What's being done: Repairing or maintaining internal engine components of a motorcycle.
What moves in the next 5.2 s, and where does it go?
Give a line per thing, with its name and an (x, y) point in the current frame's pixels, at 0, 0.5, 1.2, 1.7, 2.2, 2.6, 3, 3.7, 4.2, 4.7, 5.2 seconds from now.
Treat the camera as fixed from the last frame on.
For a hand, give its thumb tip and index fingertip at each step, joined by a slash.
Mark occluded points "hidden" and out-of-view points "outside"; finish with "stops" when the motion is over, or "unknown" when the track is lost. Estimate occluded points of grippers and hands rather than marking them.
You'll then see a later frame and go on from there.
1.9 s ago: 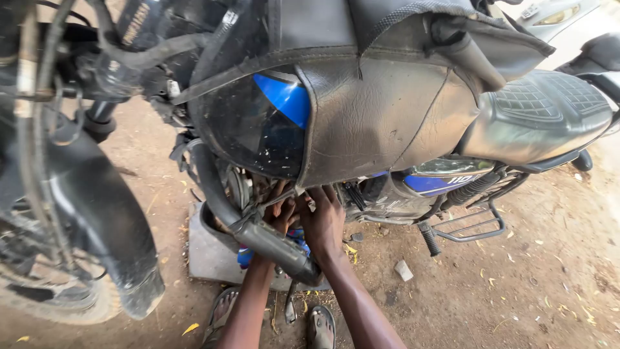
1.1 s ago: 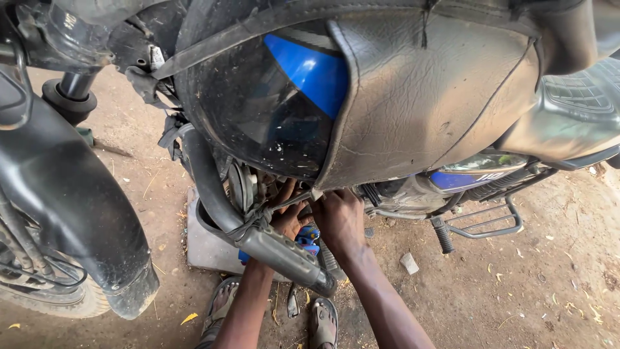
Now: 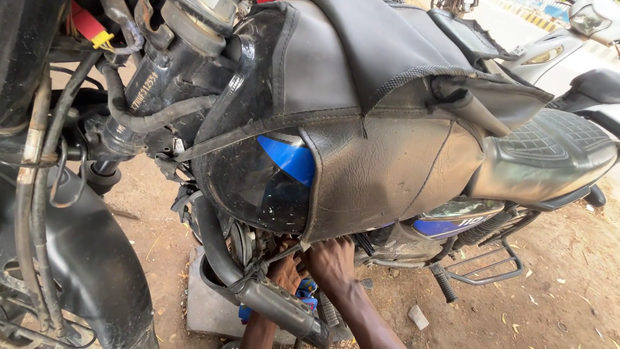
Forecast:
left hand: (284, 256)/(292, 235) (279, 250)/(290, 234) (271, 253)/(285, 234) (261, 255)/(282, 230) (258, 261)/(283, 233) (266, 263)/(280, 239) (273, 274)/(278, 243) (300, 332)/(304, 301) (330, 285)/(338, 262) (339, 278)/(353, 248) (363, 260)/(344, 250)
right hand: (303, 249)/(318, 249) (310, 246)/(314, 254) (299, 252)/(300, 230) (298, 252)/(291, 226) (298, 240)/(278, 222) (304, 250)/(280, 226) (298, 253)/(284, 224) (307, 243)/(308, 212) (310, 243)/(309, 215) (324, 255)/(322, 225) (314, 253)/(313, 220)

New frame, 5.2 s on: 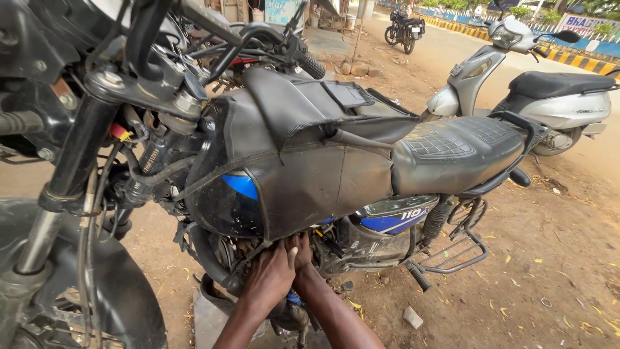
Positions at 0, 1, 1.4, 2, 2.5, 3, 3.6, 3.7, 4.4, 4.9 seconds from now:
left hand: (293, 249)/(283, 247) (285, 227)/(282, 239) (245, 240)/(259, 249) (242, 238)/(265, 233) (255, 229)/(265, 216) (255, 237)/(260, 224) (247, 228)/(257, 215) (259, 227)/(266, 219) (270, 225)/(271, 221) (257, 223)/(268, 215)
right hand: (275, 259)/(271, 233) (267, 253)/(282, 243) (269, 257)/(279, 246) (272, 262)/(281, 240) (270, 261)/(278, 241) (269, 255)/(277, 232) (264, 256)/(277, 232) (266, 260)/(276, 234) (273, 258)/(276, 235) (272, 252)/(276, 225)

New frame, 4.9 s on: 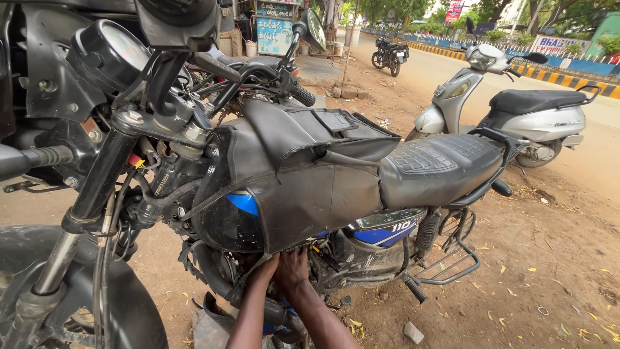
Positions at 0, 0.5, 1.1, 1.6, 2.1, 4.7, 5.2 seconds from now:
left hand: (259, 241)/(270, 233) (279, 247)/(270, 241) (277, 247)/(270, 239) (275, 247)/(268, 242) (276, 247)/(267, 240) (263, 236)/(254, 226) (261, 235)/(259, 230)
right hand: (275, 269)/(278, 242) (276, 269)/(276, 249) (277, 274)/(277, 248) (275, 273)/(274, 258) (274, 276)/(278, 251) unknown

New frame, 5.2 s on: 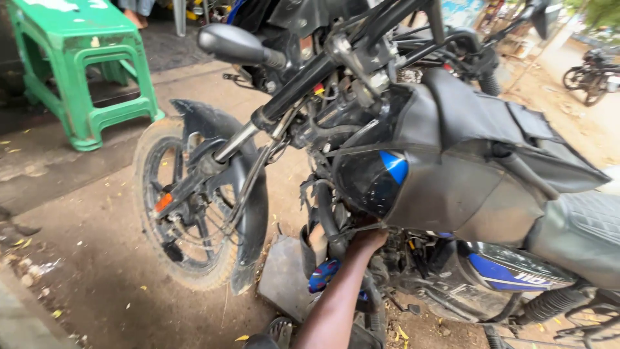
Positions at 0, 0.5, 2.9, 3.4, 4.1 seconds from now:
left hand: (384, 223)/(382, 218) (385, 245)/(383, 237) (385, 237)/(379, 230) (376, 249)/(371, 245) (382, 254)/(379, 252)

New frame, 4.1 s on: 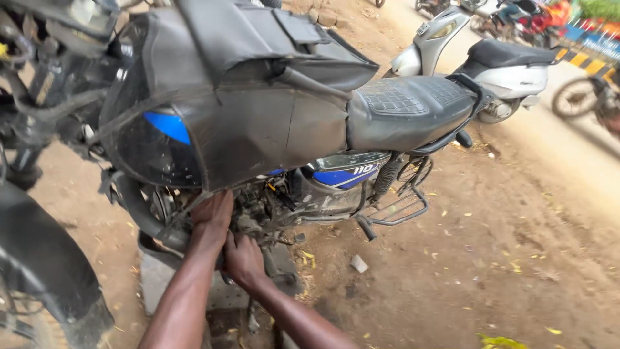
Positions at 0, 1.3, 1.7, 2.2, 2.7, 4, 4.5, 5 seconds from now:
right hand: (224, 251)/(229, 239) (228, 241)/(227, 248) (237, 226)/(237, 237) (229, 225)/(228, 242) (223, 229)/(225, 245) stops

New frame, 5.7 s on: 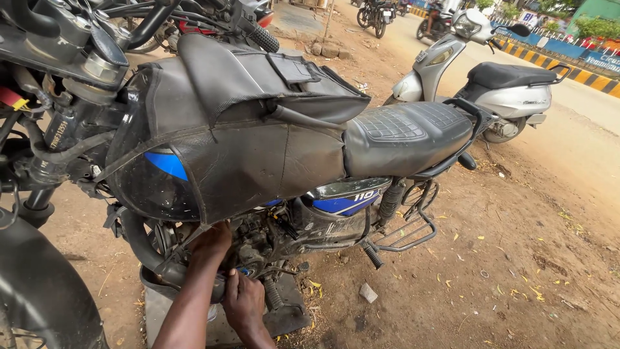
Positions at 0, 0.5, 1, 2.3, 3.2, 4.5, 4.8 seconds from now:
left hand: (225, 219)/(219, 230) (227, 230)/(216, 231) (205, 239)/(199, 228) (191, 227)/(195, 217) (221, 222)/(211, 231) (187, 229)/(189, 214) (194, 226)/(193, 205)

